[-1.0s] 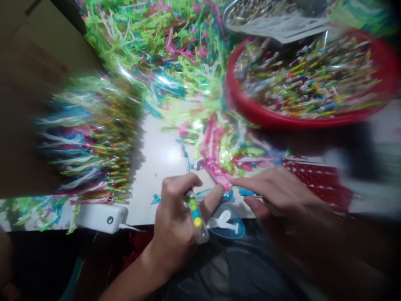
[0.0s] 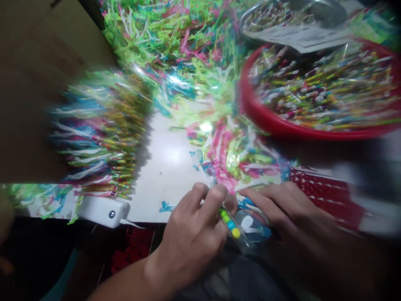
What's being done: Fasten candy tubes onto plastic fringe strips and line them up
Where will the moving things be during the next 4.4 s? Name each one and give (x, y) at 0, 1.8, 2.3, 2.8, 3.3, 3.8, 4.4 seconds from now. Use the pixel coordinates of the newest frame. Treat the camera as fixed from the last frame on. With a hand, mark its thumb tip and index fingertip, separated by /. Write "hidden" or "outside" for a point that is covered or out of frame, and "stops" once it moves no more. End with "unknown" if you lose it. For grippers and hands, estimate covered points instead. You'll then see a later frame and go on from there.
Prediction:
clear candy tube with colored beads: (230, 225) (221, 220) hidden hidden hidden hidden hidden
blue plastic fringe strip: (210, 206) (189, 204) (138, 102) (130, 67) hidden hidden hidden
left hand: (227, 208)/(228, 212) (217, 213)/(219, 204) (47, 140)/(35, 100) (81, 117)/(101, 101) (102, 94)/(118, 82) (98, 93)/(113, 91) (93, 94)/(105, 95)

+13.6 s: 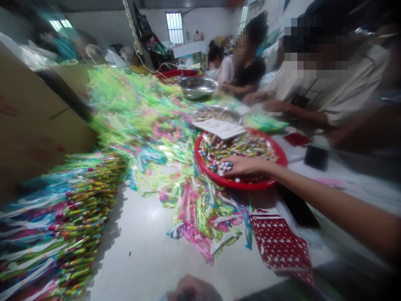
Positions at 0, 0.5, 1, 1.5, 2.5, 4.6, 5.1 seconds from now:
blue plastic fringe strip: hidden hidden (147, 255) (168, 254) (151, 284) hidden hidden
bunch of white-capped candy tubes: (226, 167) (223, 167) (219, 217) (208, 238) (210, 278) hidden hidden
right hand: (221, 174)/(217, 166) (217, 175)/(213, 163) (206, 209)/(210, 211) (194, 236)/(199, 225) (207, 283)/(189, 267) unknown

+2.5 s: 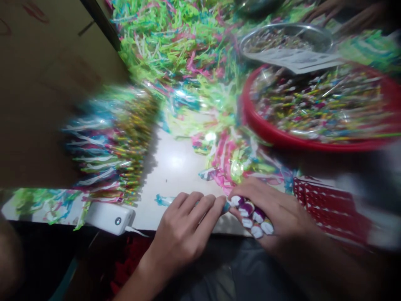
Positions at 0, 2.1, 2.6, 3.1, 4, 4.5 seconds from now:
bunch of white-capped candy tubes: (251, 216) hidden hidden (240, 205) (266, 201) (266, 199)
bunch of pink plastic fringe strips: (222, 159) (222, 159) (222, 159) (222, 159) (213, 169) (213, 193)
left hand: (214, 214)/(225, 199) (84, 108)/(95, 106) (236, 222)/(258, 210) (246, 243)/(250, 202) (221, 168)/(217, 164) (221, 171)/(220, 175)

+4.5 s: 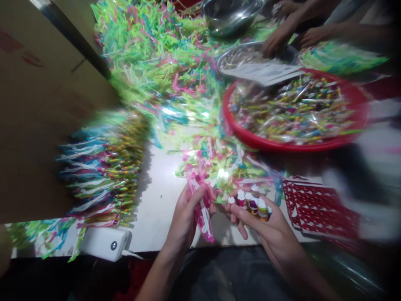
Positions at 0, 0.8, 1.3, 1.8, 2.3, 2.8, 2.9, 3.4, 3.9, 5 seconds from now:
bunch of white-capped candy tubes: (251, 206) (245, 200) (246, 199) (248, 216) (246, 223) (240, 209) (245, 204) (186, 163) hidden (217, 204)
bunch of pink plastic fringe strips: (200, 207) (208, 207) (212, 235) (200, 238) (203, 228) (199, 222) (208, 224) (191, 219) (161, 219) (162, 212)
green plastic fringe strip: hidden hidden (209, 191) (174, 197) (173, 199) (179, 196) (185, 193) (144, 155) hidden hidden
left hand: (206, 183)/(208, 187) (213, 196)/(211, 190) (225, 211)/(218, 203) (194, 202)/(188, 202) (200, 204)/(187, 207) (201, 203)/(196, 201) (197, 199)/(195, 196) (174, 201)/(190, 207) (151, 210)/(155, 213) (154, 212)/(172, 205)
right hand: (232, 203)/(231, 197) (223, 199)/(230, 190) (222, 200)/(226, 190) (220, 213)/(225, 203) (222, 214)/(222, 202) (214, 207)/(222, 200) (216, 200)/(224, 196) (164, 172)/(175, 166) (88, 166)/(90, 159) (201, 205)/(205, 207)

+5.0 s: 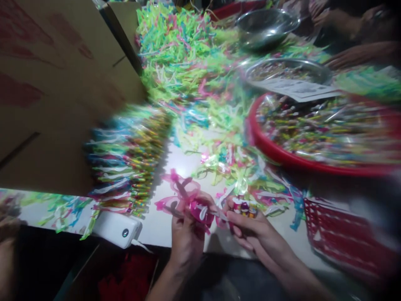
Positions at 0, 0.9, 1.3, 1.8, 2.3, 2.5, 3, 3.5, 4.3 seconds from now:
bunch of white-capped candy tubes: (242, 211) (249, 213) (268, 211) (285, 224) (261, 237) (257, 240) (222, 243) (219, 248) (246, 209)
bunch of pink plastic fringe strips: (193, 207) (210, 213) (212, 219) (233, 240) (225, 244) (221, 246) (208, 246) (208, 248) (207, 211)
pink plastic fringe strip: hidden hidden (226, 200) (222, 219) (204, 222) (195, 225) (117, 203) (99, 180) (108, 178)
left hand: (190, 204)/(199, 202) (205, 198)/(216, 207) (213, 201)/(220, 199) (229, 227)/(234, 213) (221, 233)/(225, 222) (213, 236)/(219, 229) (135, 204)/(145, 195) (98, 179)/(112, 171) (218, 209)/(212, 205)
right hand: (227, 208)/(226, 211) (231, 211)/(228, 202) (243, 207)/(242, 199) (249, 214)/(248, 211) (260, 246)/(235, 220) (240, 240)/(231, 229) (232, 247)/(208, 229) (234, 249)/(209, 237) (228, 211)/(224, 203)

